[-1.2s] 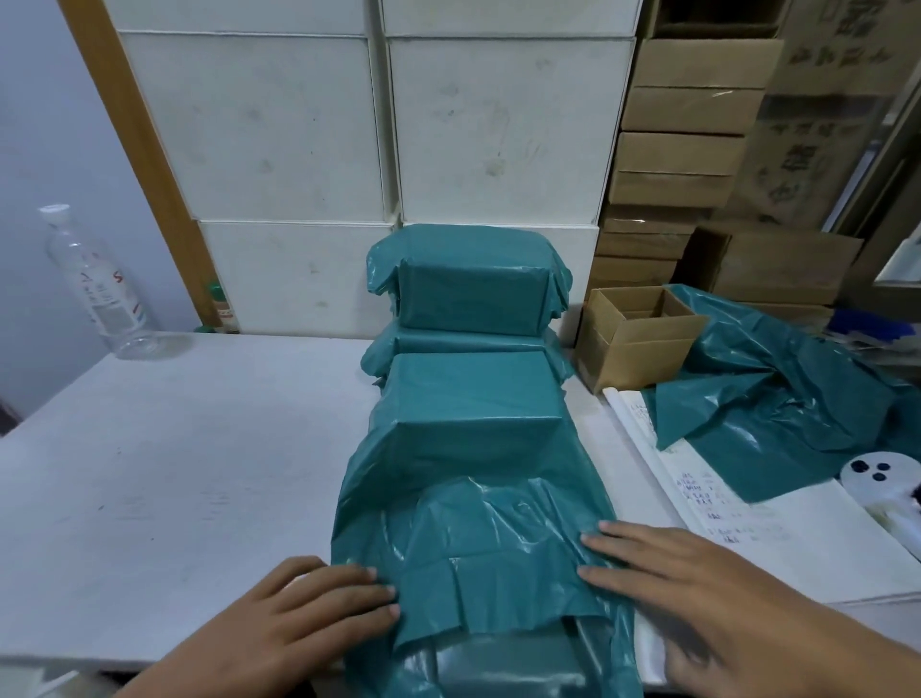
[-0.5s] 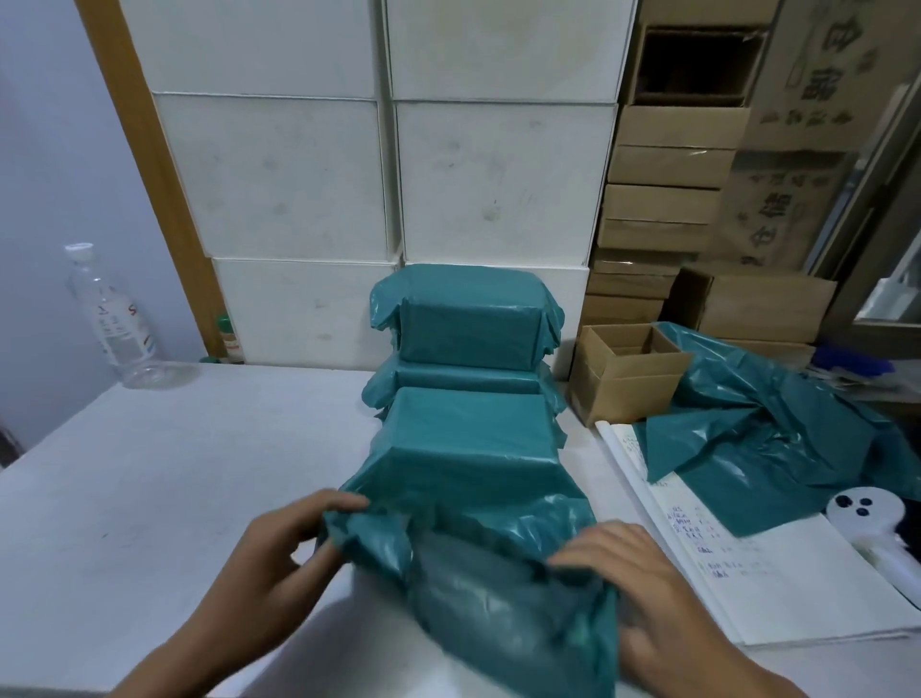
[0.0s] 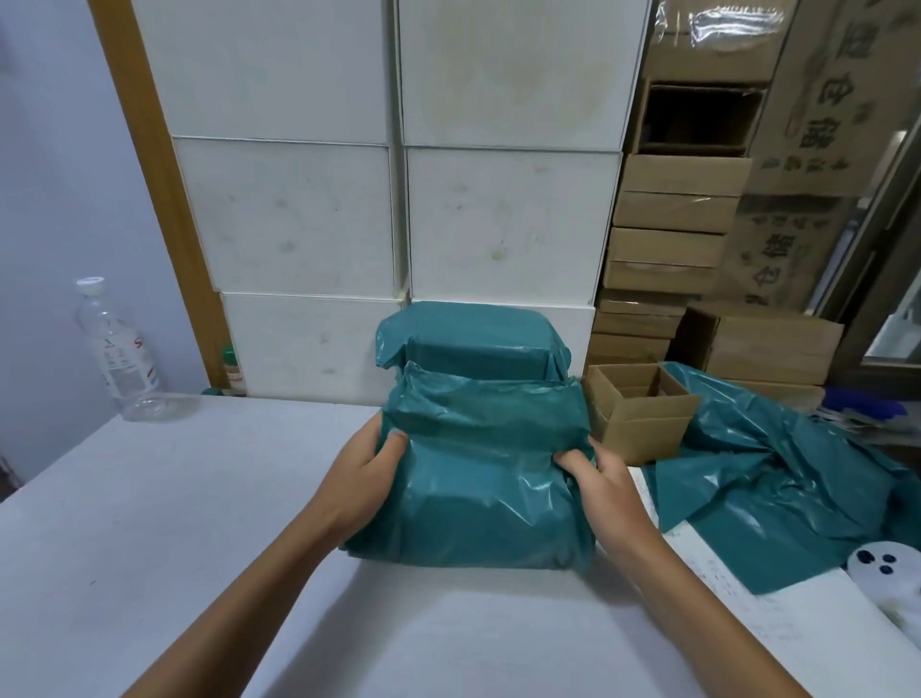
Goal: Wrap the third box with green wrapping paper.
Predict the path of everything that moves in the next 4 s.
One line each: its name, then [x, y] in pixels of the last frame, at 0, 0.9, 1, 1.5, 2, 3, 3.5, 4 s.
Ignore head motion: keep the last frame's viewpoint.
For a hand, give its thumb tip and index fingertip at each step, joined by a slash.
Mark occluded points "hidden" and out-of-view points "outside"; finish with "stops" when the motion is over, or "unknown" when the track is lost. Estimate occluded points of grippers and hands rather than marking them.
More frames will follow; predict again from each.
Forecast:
box wrapped in green plastic: [478, 482] [478, 513] [477, 516] [477, 532] [474, 549] [468, 571] stops
left hand: [399, 426]/[425, 421] [414, 440]/[406, 458] [415, 440]/[402, 460] [423, 448]/[402, 423] [407, 467]/[451, 466] [390, 481]/[407, 507] [400, 480]/[415, 481] [385, 509]/[407, 476]
right hand: [558, 449]/[541, 440] [543, 458]/[532, 475] [541, 455]/[543, 495] [540, 464]/[555, 426] [543, 472]/[516, 481] [520, 507]/[524, 486] [532, 512]/[529, 494] [535, 508]/[518, 488]

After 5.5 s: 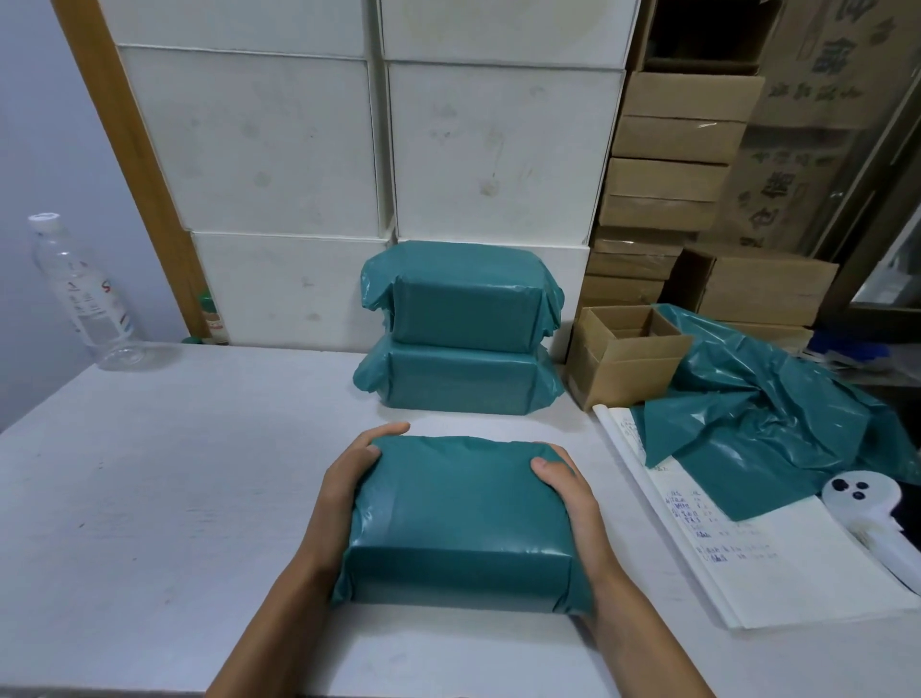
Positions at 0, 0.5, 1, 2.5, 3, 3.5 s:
box wrapped in green plastic: [460, 524] [460, 526] [463, 524] [482, 231] [475, 229] [473, 228]
left hand: [380, 444]/[409, 438] [382, 447]/[407, 458] [385, 450]/[397, 460] [414, 146]/[419, 173] [416, 174]/[419, 194] [407, 157]/[402, 158]
right hand: [529, 462]/[510, 455] [524, 467]/[514, 462] [526, 461]/[528, 466] [550, 169]/[540, 188] [526, 179]/[520, 197] [546, 173]/[559, 193]

